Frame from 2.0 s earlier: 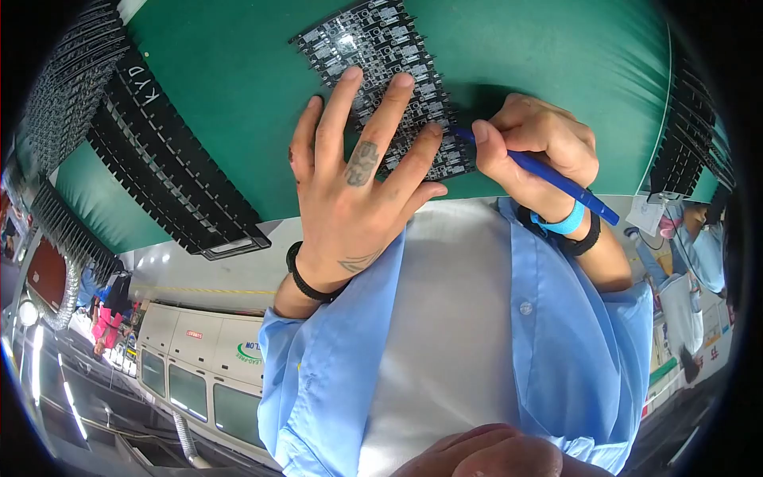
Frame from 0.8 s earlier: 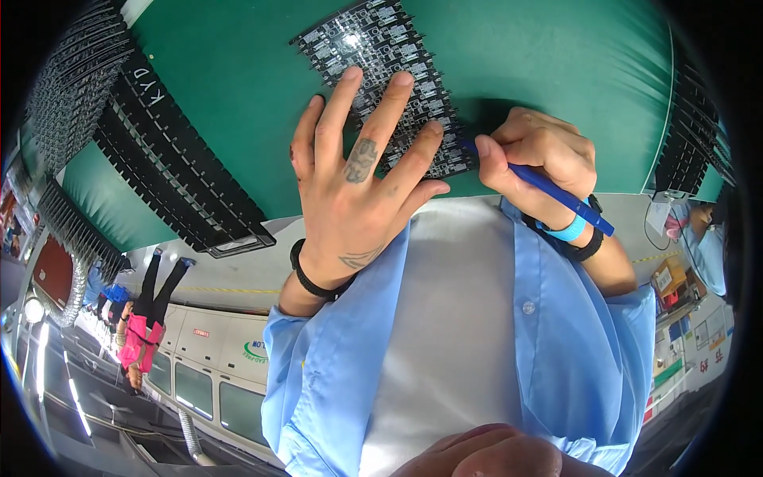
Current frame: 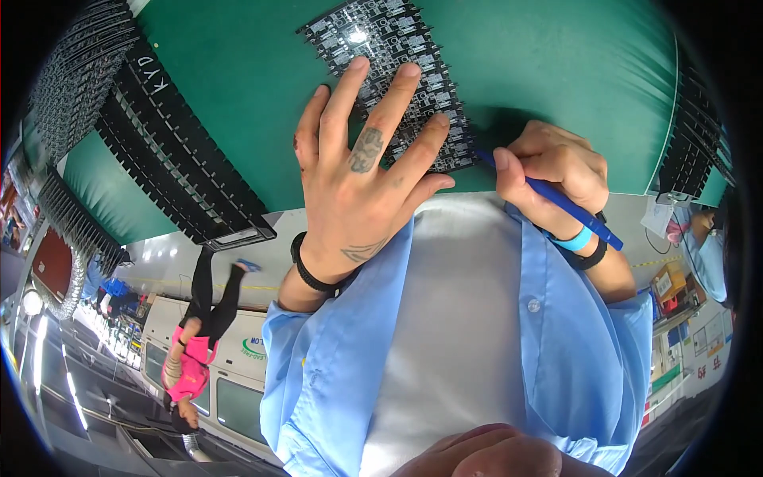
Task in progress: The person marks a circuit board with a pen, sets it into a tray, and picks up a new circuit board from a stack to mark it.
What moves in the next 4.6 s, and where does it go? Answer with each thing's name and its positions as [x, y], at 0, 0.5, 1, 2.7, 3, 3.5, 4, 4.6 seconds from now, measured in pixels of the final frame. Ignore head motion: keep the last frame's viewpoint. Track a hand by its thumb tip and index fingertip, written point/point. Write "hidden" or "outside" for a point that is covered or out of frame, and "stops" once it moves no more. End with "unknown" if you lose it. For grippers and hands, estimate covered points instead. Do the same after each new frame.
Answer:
blue marker pen: [553, 194] [547, 194] [567, 205] [549, 200] [547, 195] [549, 202] [546, 202] [581, 189]
left hand: [458, 183]/[438, 121] [444, 182]/[438, 129] stops
right hand: [493, 147]/[527, 169] [484, 148]/[517, 168] [512, 165]/[546, 181] [496, 153]/[531, 178] [493, 148]/[528, 174] [500, 153]/[531, 181] [496, 154]/[525, 180] [545, 149]/[569, 176]

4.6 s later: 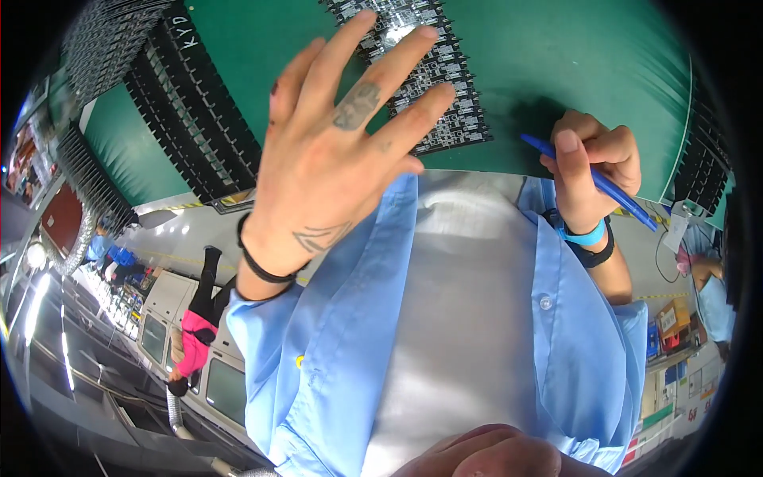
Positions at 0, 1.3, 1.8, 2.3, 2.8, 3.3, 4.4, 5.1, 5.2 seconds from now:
blue marker pen: [593, 175] [585, 159] [593, 161] [581, 119] [574, 115] [580, 115] [570, 135] [579, 137] [584, 153]
black circuit board panel: [415, 57] [435, 90] [441, 103] [457, 125] stops
left hand: [423, 165]/[439, 78] [447, 188]/[403, 59] [487, 148]/[468, 64] [493, 176]/[484, 103] [488, 161]/[481, 104] [487, 158]/[482, 102] [500, 177]/[490, 114] [488, 178]/[481, 123] [487, 181]/[482, 126]
right hand: [556, 131]/[581, 162] [522, 123]/[554, 132] [538, 110]/[557, 122] [508, 65]/[541, 90] [505, 66]/[538, 87] [506, 66]/[541, 89] [502, 86]/[536, 108] [517, 90]/[553, 114] [521, 103]/[557, 128]

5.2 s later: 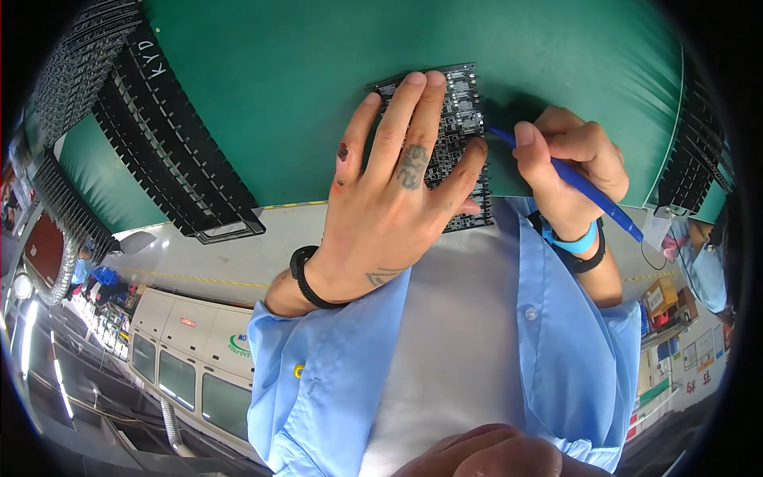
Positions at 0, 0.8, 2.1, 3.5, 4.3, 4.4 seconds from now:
blue marker pen: [572, 176] [553, 177] [550, 193] [564, 208] [560, 194] [560, 191]
black circuit board panel: [438, 147] [438, 147] [436, 147] [434, 147] [425, 120] [427, 117]
right hand: [510, 124]/[546, 151] [492, 125]/[528, 150] [496, 143]/[528, 168] [517, 163]/[548, 185] [501, 147]/[534, 168] [501, 147]/[532, 169]

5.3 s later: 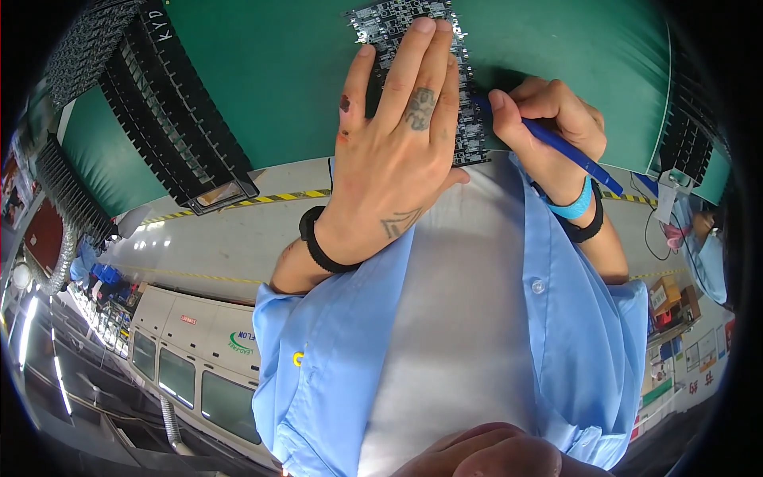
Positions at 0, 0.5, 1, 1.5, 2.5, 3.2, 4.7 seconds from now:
blue marker pen: [563, 142] [564, 141] [552, 161] [552, 160] hidden [566, 156] [560, 166]
black circuit board panel: [421, 78] [420, 79] [420, 79] [420, 79] [420, 79] hidden [416, 50]

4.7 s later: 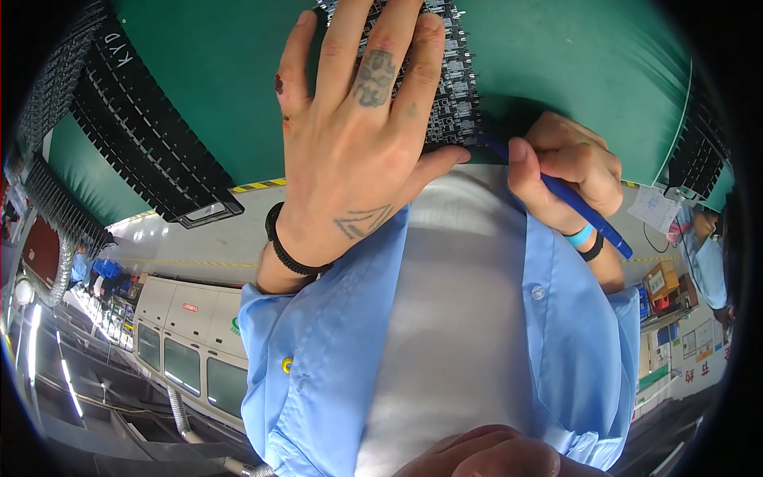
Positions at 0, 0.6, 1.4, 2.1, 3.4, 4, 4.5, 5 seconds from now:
blue marker pen: [561, 191] [551, 197] [591, 181] [525, 123] [717, 264] [712, 199] [708, 200] [706, 298]
black circuit board panel: [403, 50] [403, 50] [400, 51] [398, 43] hidden hidden [711, 138] hidden
right hand: [508, 136]/[543, 166] [498, 142]/[529, 168] [555, 179]/[534, 133] [467, 129]/[500, 103] unknown

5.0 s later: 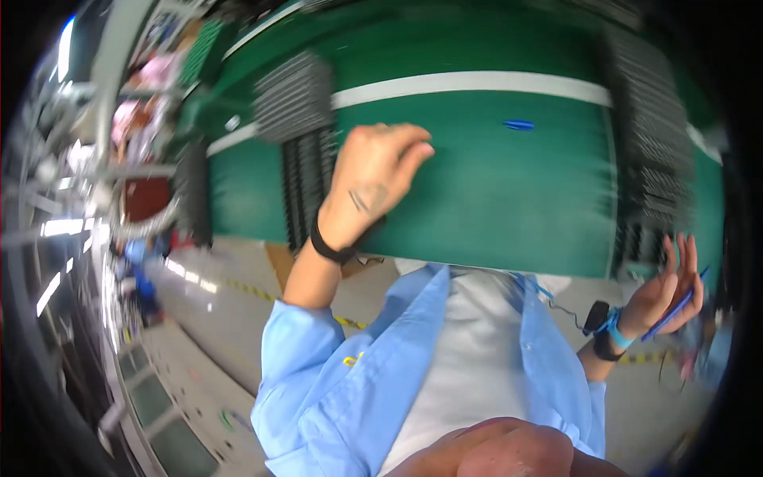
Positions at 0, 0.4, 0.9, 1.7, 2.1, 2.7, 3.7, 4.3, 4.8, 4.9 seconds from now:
blue marker pen: [676, 309] [555, 212] [560, 202] [561, 204] [559, 204] [550, 215] [523, 199] [517, 209] stops
black circuit board panel: hidden hidden hidden [375, 115] [375, 113] [458, 206] [464, 239] [461, 232] stops
black circuit board panel: hidden hidden hidden [382, 118] [362, 131] stops
left hand: [421, 149]/[423, 141] [296, 136]/[300, 122] [302, 125]/[300, 116] [377, 87]/[370, 71] [387, 97]/[381, 84] [435, 258]/[431, 271] [466, 280]/[475, 218] [474, 258]/[474, 218] [479, 267]/[475, 217] [480, 267]/[473, 218]
right hand: [673, 265]/[694, 260] [533, 198]/[542, 174] [535, 190]/[540, 169] [536, 192]/[541, 170] [538, 195]/[540, 172] [521, 206]/[530, 184] [491, 188]/[499, 188] [485, 196]/[500, 202] [488, 197]/[503, 201] [493, 200]/[509, 203]

